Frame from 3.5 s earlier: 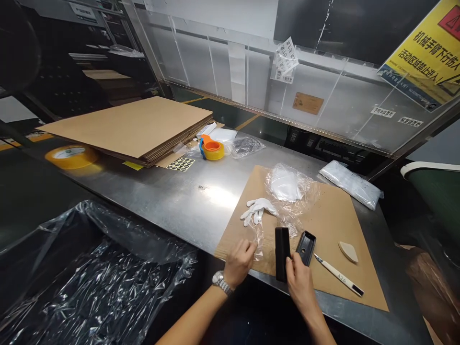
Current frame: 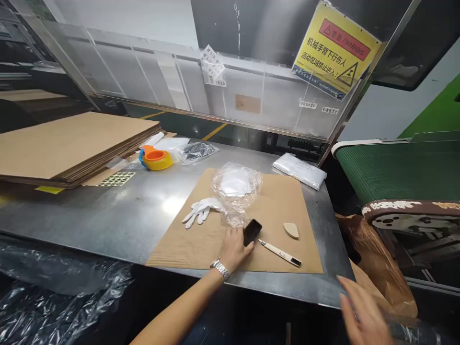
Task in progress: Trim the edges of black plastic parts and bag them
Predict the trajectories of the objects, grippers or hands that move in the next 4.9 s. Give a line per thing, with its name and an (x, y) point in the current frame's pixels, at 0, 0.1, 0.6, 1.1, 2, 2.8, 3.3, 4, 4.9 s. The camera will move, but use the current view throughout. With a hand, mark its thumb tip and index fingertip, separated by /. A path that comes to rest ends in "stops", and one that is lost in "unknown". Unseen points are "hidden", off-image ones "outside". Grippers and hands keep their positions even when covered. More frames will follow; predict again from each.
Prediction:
black plastic part: (250, 233) (240, 234) (197, 261) (192, 264) (181, 266) (177, 267) (176, 268) (164, 273) (150, 271)
cream-handled trimming knife: (280, 253) (280, 253) (275, 250) (216, 326) outside outside outside (188, 338) (182, 338)
left hand: (253, 242)/(247, 234) (248, 242)/(242, 233) (199, 250)/(209, 254) (185, 251)/(203, 256) (169, 253)/(196, 263) (161, 257)/(192, 264) (158, 259)/(191, 263) (139, 278)/(173, 259) (123, 275)/(165, 260)
right hand: (326, 290)/(320, 272) (303, 275)/(297, 260) (270, 247)/(269, 251) (202, 300)/(203, 327) (178, 313)/outside (178, 315)/outside (176, 314)/outside (194, 317)/(187, 300) (190, 319)/(184, 307)

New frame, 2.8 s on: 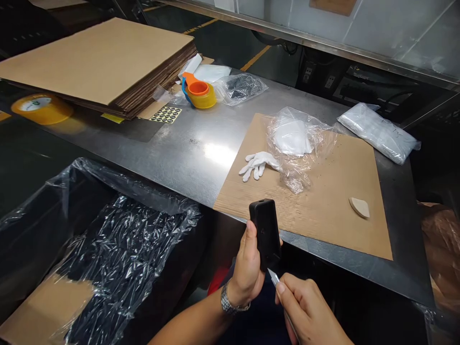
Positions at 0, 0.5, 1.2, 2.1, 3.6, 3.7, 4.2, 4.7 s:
black plastic part: (266, 233) (265, 234) (249, 233) (245, 235) (264, 233) (264, 233) (266, 233) (268, 236)
cream-handled trimming knife: (286, 309) (284, 309) (285, 299) (278, 295) (304, 283) (304, 283) (310, 282) (306, 281)
left hand: (250, 220)/(274, 230) (247, 222)/(272, 228) (225, 231)/(258, 222) (221, 235)/(254, 224) (249, 217)/(276, 226) (249, 217)/(276, 226) (254, 217)/(276, 228) (257, 217)/(278, 231)
right hand: (274, 280)/(281, 310) (272, 279)/(275, 310) (293, 290)/(282, 270) (291, 292)/(276, 272) (304, 283)/(295, 262) (304, 284)/(294, 263) (307, 280)/(296, 260) (306, 280)/(300, 273)

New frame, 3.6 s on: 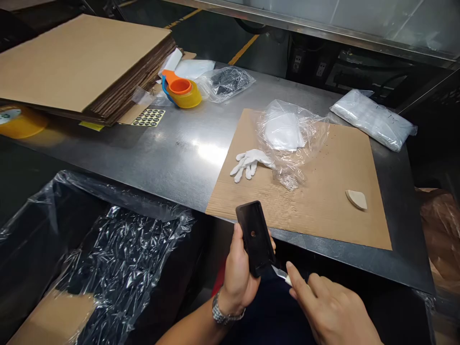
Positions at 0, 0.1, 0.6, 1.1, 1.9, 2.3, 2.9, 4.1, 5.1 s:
black plastic part: (255, 238) (255, 237) (258, 237) (260, 239) (264, 240) (260, 235) (276, 252) (283, 292) (279, 260)
cream-handled trimming knife: (299, 287) (299, 287) (305, 285) (302, 284) (300, 281) (302, 310) (327, 213) stops
left hand: (239, 222)/(268, 229) (239, 221)/(268, 229) (244, 221)/(269, 230) (248, 220)/(271, 233) (251, 224)/(271, 236) (245, 220)/(272, 230) (267, 229)/(290, 248) (287, 247)/(308, 277) (273, 238)/(288, 250)
right hand: (298, 288)/(290, 265) (298, 288)/(289, 265) (303, 284)/(291, 262) (301, 284)/(296, 275) (294, 276)/(298, 285) (289, 282)/(283, 317) (325, 210)/(321, 202) (265, 311)/(280, 253) (287, 259)/(284, 242)

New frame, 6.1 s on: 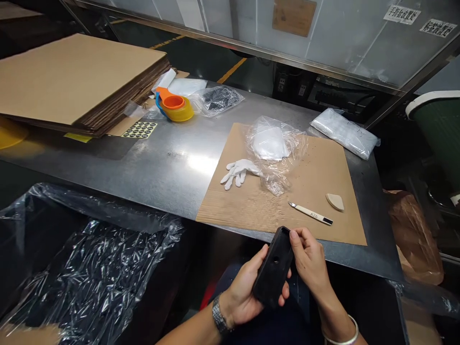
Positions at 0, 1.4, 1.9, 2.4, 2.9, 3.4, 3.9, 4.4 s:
black plastic part: (274, 266) (270, 208) (270, 208) (270, 208) (270, 208) (270, 208) (271, 215) (275, 243)
small clear plastic bag: hidden hidden hidden (277, 148) (278, 151) (272, 168) (266, 180) (270, 204)
left hand: (267, 245)/(291, 266) (258, 204)/(257, 197) (259, 185)/(260, 182) (278, 152)/(276, 141) (272, 148)/(274, 148) (265, 160)/(266, 166) (251, 188)/(256, 188) (261, 211)/(266, 211)
right hand: (291, 233)/(288, 241) (267, 152)/(270, 153) (272, 144)/(274, 149) (284, 145)/(283, 155) (284, 151)/(288, 160) (277, 161)/(284, 167) (279, 216)/(280, 218) (282, 244)/(279, 254)

